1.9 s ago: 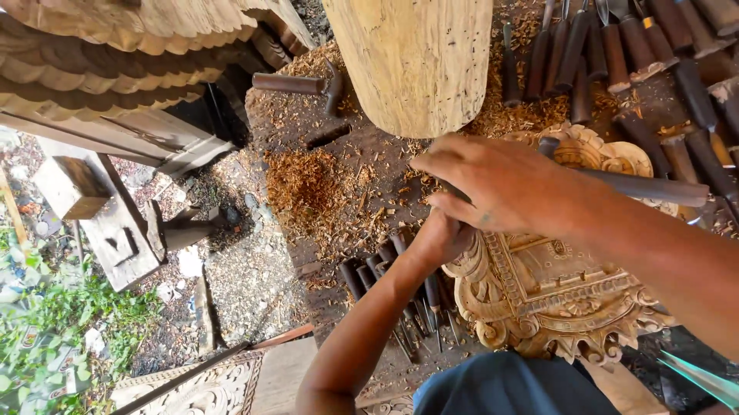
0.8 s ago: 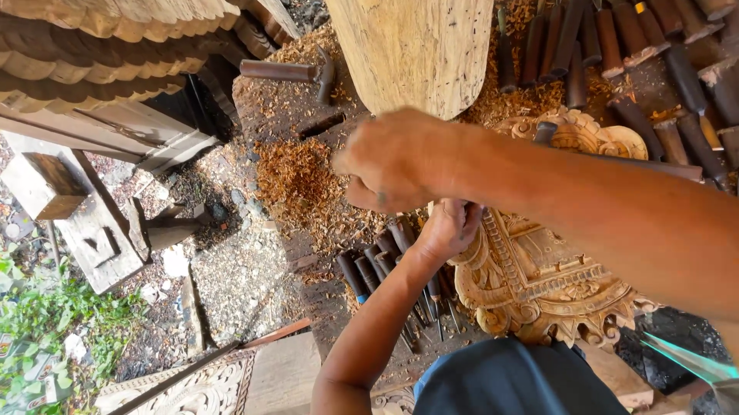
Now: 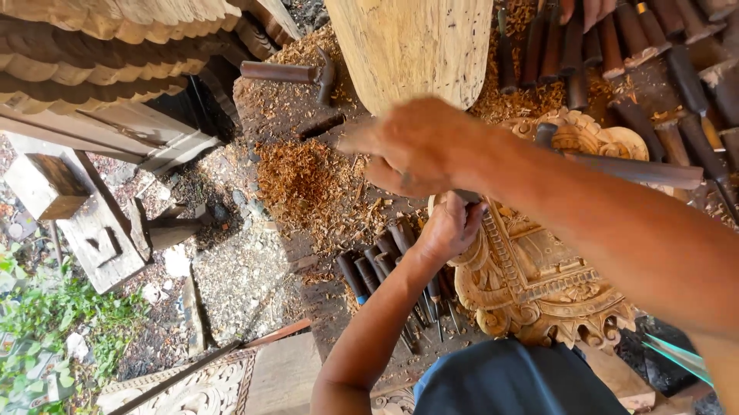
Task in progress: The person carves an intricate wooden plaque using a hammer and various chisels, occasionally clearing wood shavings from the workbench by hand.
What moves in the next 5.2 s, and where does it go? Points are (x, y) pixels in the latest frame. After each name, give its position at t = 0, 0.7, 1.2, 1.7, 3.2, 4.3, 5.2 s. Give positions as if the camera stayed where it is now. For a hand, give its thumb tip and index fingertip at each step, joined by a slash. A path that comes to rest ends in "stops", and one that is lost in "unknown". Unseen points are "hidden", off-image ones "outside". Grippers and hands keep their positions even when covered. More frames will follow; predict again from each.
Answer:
chisel with olive-brown wooden handle: (465, 197) hidden hidden (480, 237) (525, 285) (522, 296) (529, 161)
left hand: (481, 206)/(467, 195) (467, 213)/(474, 203) (476, 219)/(478, 204) (478, 249)/(486, 240) (524, 322)/(549, 253) (521, 340)/(533, 258) (304, 260)/(278, 269)
right hand: (378, 158)/(355, 151) (360, 191)/(312, 168) (384, 201)/(335, 198) (388, 202)/(342, 181) (533, 316)/(530, 296) (535, 330)/(532, 291) (557, 144)/(519, 163)

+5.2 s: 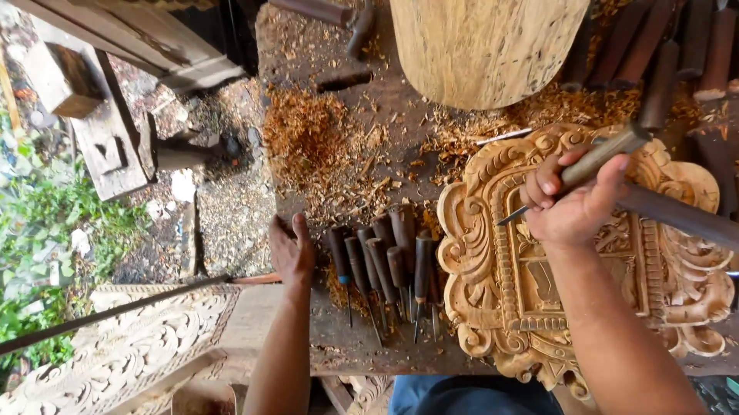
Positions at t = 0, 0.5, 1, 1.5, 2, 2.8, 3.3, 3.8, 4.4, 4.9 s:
chisel with olive-brown wooden handle: (581, 172) (585, 190) (545, 180) (630, 241) (588, 327) (574, 311) (592, 295) (594, 278) (571, 308) (588, 312)
left hand: (299, 216)/(270, 218) (305, 212)/(275, 215) (309, 213)/(273, 218) (307, 215)/(273, 219) (502, 314)/(500, 261) (561, 333)/(595, 293) (588, 318)/(603, 289) (591, 305)/(601, 270) (576, 349)/(584, 334) (592, 347)/(593, 305)
right hand: (624, 162)/(566, 171) (620, 197)/(568, 190) (552, 184)/(525, 185) (655, 251)/(616, 217) (592, 352)/(600, 314) (587, 348)/(595, 313) (653, 344)/(655, 310) (687, 300)/(709, 258) (627, 335)/(646, 284) (620, 336)/(613, 290)

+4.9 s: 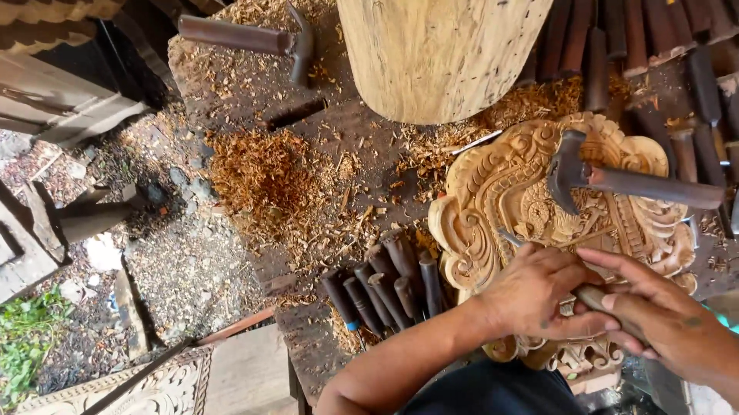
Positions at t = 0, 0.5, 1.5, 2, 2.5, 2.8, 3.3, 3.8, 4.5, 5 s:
chisel with olive-brown wooden handle: (581, 292) (588, 271) (548, 319) (491, 219) hidden hidden hidden hidden hidden hidden
left hand: (603, 331)/(587, 288) (612, 305)/(585, 273) (553, 352)/(552, 306) (484, 250)/(486, 231) (459, 236)/(464, 217) (462, 232)/(468, 215) (464, 234)/(467, 228) (461, 231)/(461, 205) (459, 239)/(460, 224) (469, 234)/(472, 219)
right hand: (609, 303)/(590, 262) (628, 279)/(598, 249) (568, 333)/(540, 292) (497, 239)/(471, 191) (421, 232)/(385, 197) (362, 251)/(335, 224) (324, 221)/(347, 223) (355, 215)/(382, 216) (352, 231)/(350, 211) (377, 215)/(373, 217)

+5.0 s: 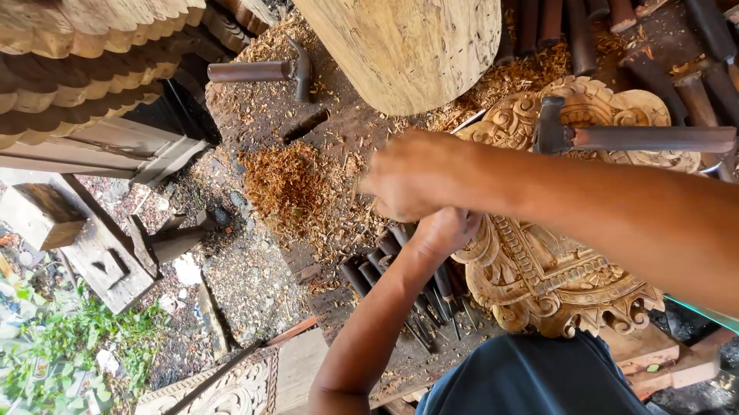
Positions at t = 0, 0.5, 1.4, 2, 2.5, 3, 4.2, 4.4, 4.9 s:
chisel with olive-brown wooden handle: hidden (469, 224) (554, 284) (560, 284) (564, 285) (552, 284) (518, 296) (550, 298) (562, 149)
left hand: (476, 213)/(476, 198) (478, 243)/(489, 232) (554, 287)/(572, 240) (557, 283)/(570, 238) (559, 282)/(568, 237) (558, 288)/(565, 239) (505, 291)/(516, 247) (522, 314)/(521, 263) (301, 250)/(288, 247)
right hand: (359, 194)/(359, 197) (432, 195)/(386, 175) (569, 319)/(559, 279) (580, 319)/(577, 280) (587, 324)/(588, 284) (566, 330)/(555, 276) (536, 337)/(534, 275) (560, 337)/(548, 282) (596, 123)/(554, 144)

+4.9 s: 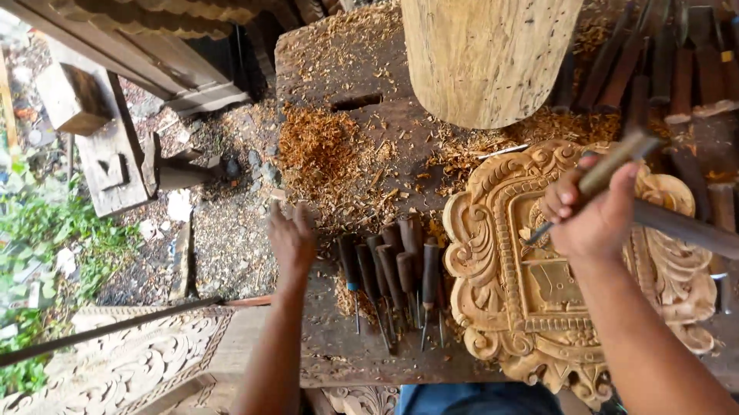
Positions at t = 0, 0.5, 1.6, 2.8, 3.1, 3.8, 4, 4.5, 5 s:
chisel with olive-brown wooden handle: (592, 184) (558, 157) (566, 166) (544, 158) (546, 156) (493, 143) (474, 150) (452, 191) (565, 204)
left hand: (306, 205)/(296, 197) (298, 198)/(276, 213) stops
right hand: (635, 168)/(586, 179) (597, 145)/(545, 164) (608, 160)/(552, 171) (575, 150)/(527, 161) (578, 149)/(530, 165) (495, 131)/(483, 140) (469, 148)/(456, 130) (450, 212)/(425, 187) (576, 206)/(544, 196)

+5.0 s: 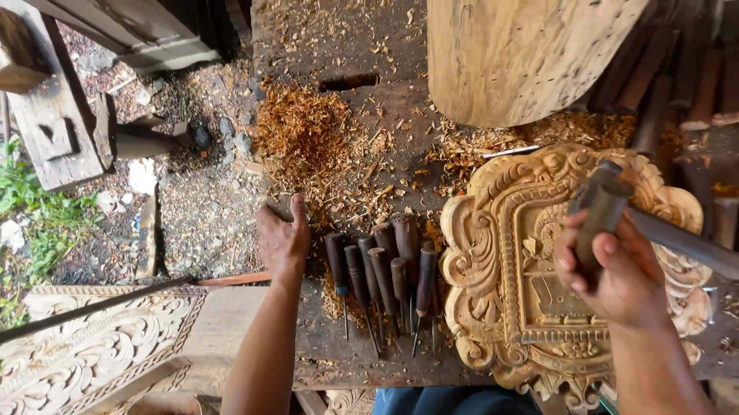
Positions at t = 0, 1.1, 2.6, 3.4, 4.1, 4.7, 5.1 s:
chisel with olive-brown wooden handle: (592, 236) (544, 324) (567, 324) (595, 305) (592, 294) (609, 271) (615, 269)
claw hammer with long dark handle: (652, 228) (652, 228) (681, 272) outside outside outside outside
left hand: (296, 196)/(258, 208) (528, 328)/(564, 313) (562, 352)/(586, 317) (602, 336)/(596, 299) (596, 320)/(594, 288) (620, 297)/(612, 273) (626, 294)/(614, 270)
right hand: (607, 241)/(568, 223) (556, 366)/(564, 343) (684, 302)/(691, 305) outside outside/(691, 414) outside/(692, 413) outside

